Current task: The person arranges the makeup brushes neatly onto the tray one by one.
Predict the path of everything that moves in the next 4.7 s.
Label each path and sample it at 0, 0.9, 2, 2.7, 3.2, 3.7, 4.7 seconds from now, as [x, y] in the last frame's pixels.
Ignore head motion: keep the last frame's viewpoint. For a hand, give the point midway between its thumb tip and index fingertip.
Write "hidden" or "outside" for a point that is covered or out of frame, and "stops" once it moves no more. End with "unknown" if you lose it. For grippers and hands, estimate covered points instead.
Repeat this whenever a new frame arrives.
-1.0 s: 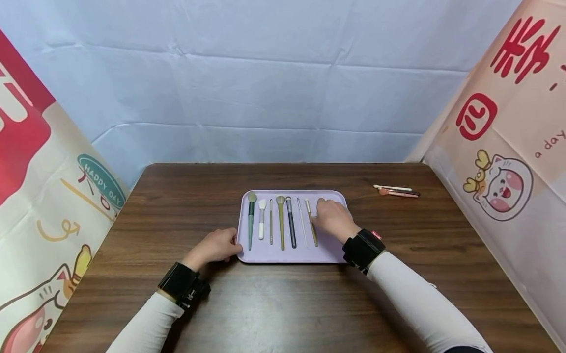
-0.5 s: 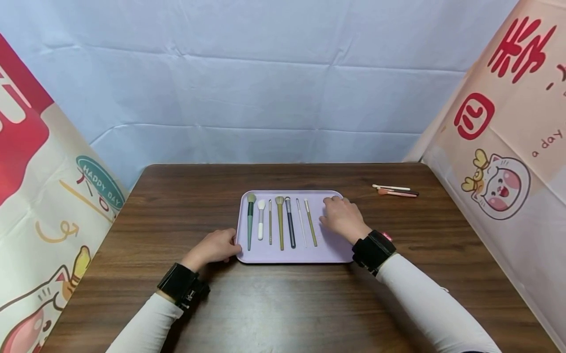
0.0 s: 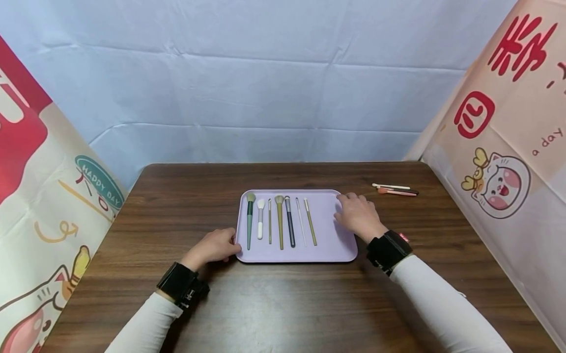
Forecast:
right hand: [344, 205] [370, 204] [390, 200] [403, 197] stops

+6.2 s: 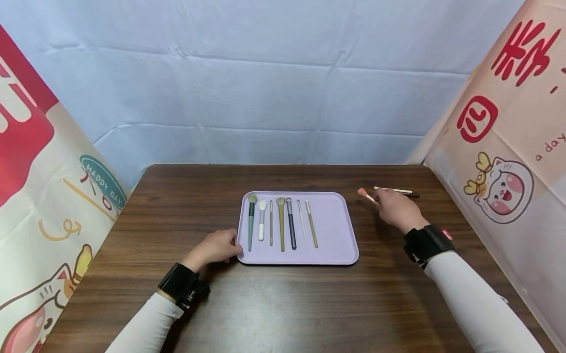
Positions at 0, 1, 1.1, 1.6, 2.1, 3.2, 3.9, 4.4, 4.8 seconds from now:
orange makeup brush: [375, 201] [351, 213] [348, 213] [335, 217] [324, 218] [321, 222] stops
right hand: [383, 205] [360, 217] [356, 216] [343, 221] [334, 224] [329, 229] [336, 221] [346, 213] [354, 212]

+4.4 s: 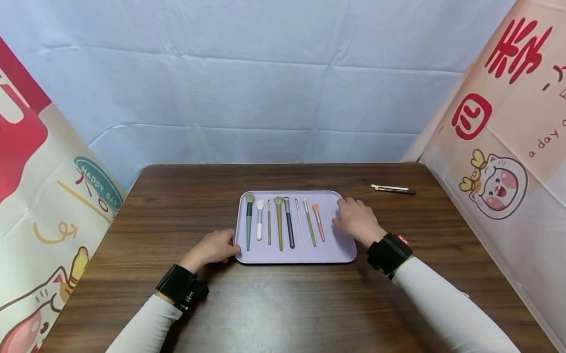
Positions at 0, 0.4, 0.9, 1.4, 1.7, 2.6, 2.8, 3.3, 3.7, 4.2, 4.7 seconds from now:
right hand: [343, 211] [352, 210] [364, 209] [372, 206] [378, 205] [388, 200] [389, 199] [396, 195] [400, 194] stops

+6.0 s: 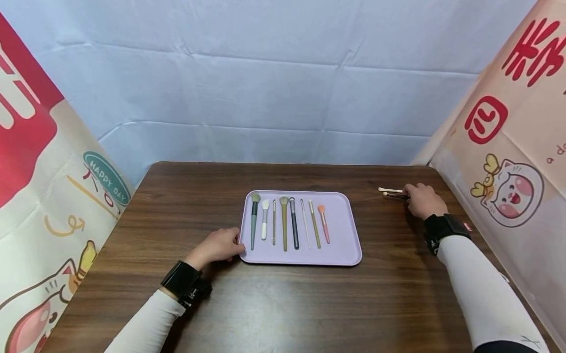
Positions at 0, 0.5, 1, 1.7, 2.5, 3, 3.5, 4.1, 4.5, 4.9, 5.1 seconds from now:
black makeup brush: [402, 196] [396, 198] [389, 200] [377, 203] [372, 209] [366, 211] [362, 213] [356, 215] [350, 217] [345, 217] [344, 218]
right hand: [413, 197] [407, 198] [400, 202] [385, 207] [380, 212] [374, 216] [369, 218] [362, 220] [357, 220] [352, 222] [350, 222]

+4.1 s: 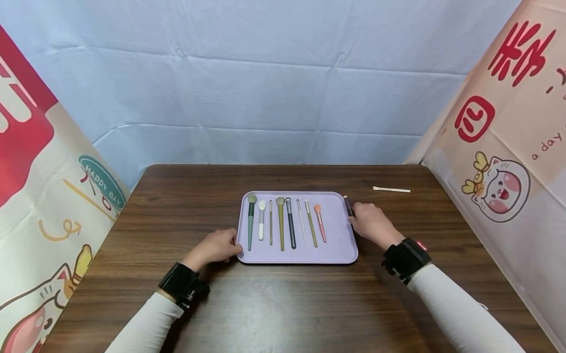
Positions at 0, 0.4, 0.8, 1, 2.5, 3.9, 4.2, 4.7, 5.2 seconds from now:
black makeup brush: [351, 214] [346, 216] [341, 216] [340, 217] [333, 221] stops
right hand: [357, 218] [353, 219] [348, 220] [346, 221] [339, 226] [339, 224] [341, 222] [347, 214] [356, 216]

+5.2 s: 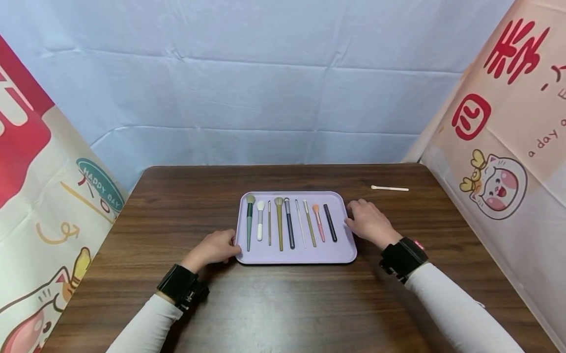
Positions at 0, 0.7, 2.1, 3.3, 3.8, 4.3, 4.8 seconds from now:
right hand: [354, 215] [371, 210] [394, 197] [397, 188] stops

